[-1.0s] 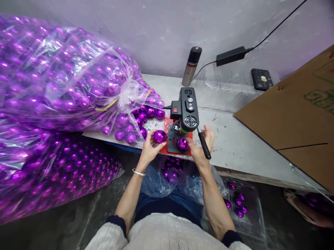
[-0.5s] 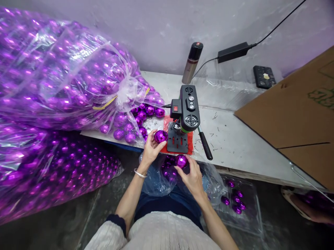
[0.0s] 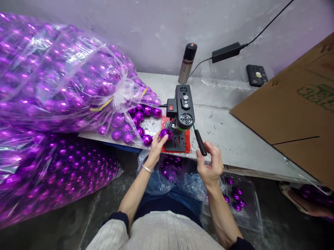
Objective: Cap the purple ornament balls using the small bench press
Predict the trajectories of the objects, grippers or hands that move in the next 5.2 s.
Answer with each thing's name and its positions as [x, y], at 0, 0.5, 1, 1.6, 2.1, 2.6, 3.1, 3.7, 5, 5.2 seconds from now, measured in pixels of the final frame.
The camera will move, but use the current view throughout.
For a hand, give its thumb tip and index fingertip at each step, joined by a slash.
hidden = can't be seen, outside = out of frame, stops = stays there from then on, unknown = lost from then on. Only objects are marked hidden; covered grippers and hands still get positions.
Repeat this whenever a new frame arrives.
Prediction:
black press lever handle: [200, 142] [200, 143] [201, 147] [195, 154] [193, 152] [199, 149] [199, 149] [201, 143] stops
purple ornament ball: [165, 135] [176, 135] [177, 135] [176, 134] [175, 136] [177, 144] [177, 144] [176, 150] hidden hidden
purple ornament ball: [147, 140] [147, 140] [147, 140] [147, 140] [147, 140] [153, 138] [159, 136] [157, 138] [170, 134] [172, 134]
left hand: [168, 135]/[165, 130] [179, 141]/[171, 130] [181, 143]/[174, 130] [181, 143]/[175, 131] [182, 143]/[175, 130] [164, 150]/[160, 137] [162, 138]/[156, 128] [154, 136]/[157, 136] [171, 134]/[170, 133] [175, 137]/[171, 133]
right hand: [196, 153]/[204, 143] [200, 150]/[208, 140] [191, 145]/[187, 145] [189, 148]/[184, 148] [190, 147]/[185, 150] [194, 140]/[187, 145] [192, 141]/[187, 145] [173, 156]/[179, 144] [181, 155]/[177, 152] [184, 160]/[180, 157]

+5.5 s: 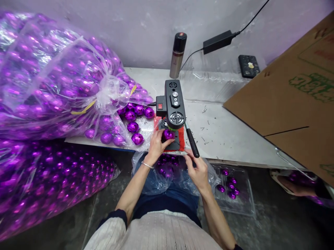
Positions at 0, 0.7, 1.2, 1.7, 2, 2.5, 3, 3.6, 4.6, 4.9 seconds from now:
black press lever handle: [193, 143] [187, 154] [192, 151] [192, 150] [191, 150] [191, 151] [193, 150] [192, 151] [186, 154] [196, 147]
purple ornament ball: [168, 135] [168, 135] [169, 134] [168, 168] hidden hidden hidden hidden hidden hidden
purple ornament ball: [137, 138] [137, 138] [137, 138] [137, 138] [137, 138] [146, 137] [159, 132] [167, 137] stops
left hand: [173, 139]/[167, 130] [174, 139]/[168, 130] [175, 139]/[168, 129] [158, 149]/[152, 135] [144, 140]/[137, 130] [153, 137]/[149, 130] [166, 134]/[161, 126] [174, 141]/[167, 128] stops
right hand: [187, 157]/[185, 150] [182, 148]/[178, 151] [185, 146]/[181, 149] [186, 142]/[182, 149] [185, 142]/[182, 148] [185, 143]/[181, 148] [186, 141]/[181, 147] [186, 142]/[181, 148] [183, 149]/[178, 151] [190, 137]/[184, 146]

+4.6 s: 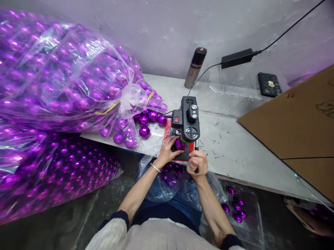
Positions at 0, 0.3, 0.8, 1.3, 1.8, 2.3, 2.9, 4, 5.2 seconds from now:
black press lever handle: [197, 165] [210, 161] [207, 162] stops
purple ornament ball: [180, 144] [180, 143] [181, 173] hidden hidden hidden hidden hidden hidden
purple ornament ball: [144, 131] [144, 131] [144, 131] [144, 128] [153, 133] [169, 140] [173, 141] stops
left hand: [183, 151]/[179, 137] [184, 150]/[179, 136] [181, 179]/[179, 158] [147, 134]/[149, 124] [158, 136]/[154, 128] [173, 143]/[169, 134] [177, 146]/[172, 131] stops
right hand: [194, 160]/[189, 161] [206, 150]/[197, 158] [203, 151]/[196, 159] [200, 152]/[195, 160] stops

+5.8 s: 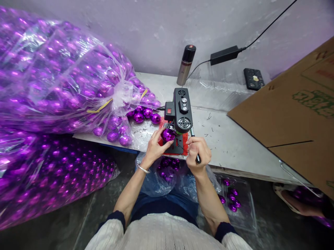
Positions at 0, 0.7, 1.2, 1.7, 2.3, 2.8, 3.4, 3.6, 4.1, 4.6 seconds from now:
purple ornament ball: [168, 135] [158, 133] [162, 137] [173, 138] [174, 139] [174, 139] [173, 145] [173, 160] hidden hidden
purple ornament ball: [156, 119] [156, 119] [156, 119] [156, 119] [156, 119] [156, 119] [156, 119] [156, 119] [158, 118] [161, 137]
left hand: [172, 141]/[166, 128] [161, 137]/[157, 126] [162, 136]/[161, 132] [176, 144]/[171, 133] [178, 145]/[173, 133] [178, 145]/[173, 133] [176, 154]/[171, 140] [176, 164]/[165, 139] [161, 123]/[158, 112] [160, 134]/[159, 129]
right hand: [192, 145]/[186, 152] [192, 145]/[187, 152] [194, 143]/[188, 151] [194, 143]/[188, 149] [189, 150]/[184, 153] [190, 152]/[184, 153] [194, 142]/[188, 150] [191, 145]/[186, 153] [190, 146]/[186, 153] [194, 142]/[187, 150]

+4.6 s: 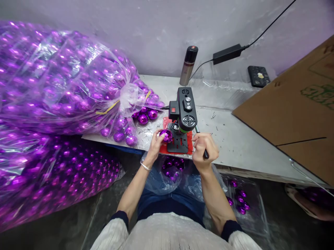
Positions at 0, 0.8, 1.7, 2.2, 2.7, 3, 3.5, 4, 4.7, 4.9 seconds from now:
black press lever handle: [204, 150] [204, 151] [199, 155] [197, 156] [201, 154] stops
purple ornament ball: [166, 136] [177, 137] [178, 138] [179, 138] [178, 138] [177, 154] hidden hidden hidden hidden
purple ornament ball: [143, 119] [143, 119] [143, 119] [143, 119] [143, 119] [143, 119] [143, 119] [156, 127] [175, 134] [176, 136]
left hand: [164, 133]/[164, 129] [182, 142]/[176, 132] [182, 145]/[177, 132] [182, 145]/[177, 132] [182, 144]/[177, 132] [179, 161]/[178, 148] [149, 120]/[142, 116] [156, 126]/[156, 123] [180, 141]/[173, 130] [180, 142]/[173, 131]
right hand: [199, 140]/[193, 148] [198, 141]/[191, 147] [194, 147]/[189, 151] [194, 151]/[189, 152] [199, 144]/[191, 151] [199, 142]/[192, 150] [198, 143]/[192, 151] stops

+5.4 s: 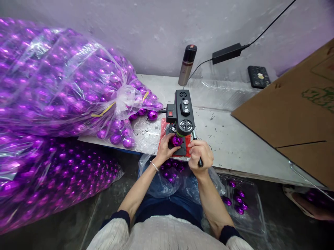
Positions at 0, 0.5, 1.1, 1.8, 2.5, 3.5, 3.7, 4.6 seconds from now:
purple ornament ball: [176, 140] [176, 141] [176, 141] [180, 173] hidden hidden hidden hidden
purple ornament ball: [152, 115] [152, 115] [152, 115] [152, 115] [155, 119] [176, 140] stops
left hand: [180, 147]/[175, 135] [180, 147]/[175, 135] [180, 146]/[175, 135] [183, 182]/[180, 161] [161, 119]/[155, 115] [181, 146]/[174, 133] stops

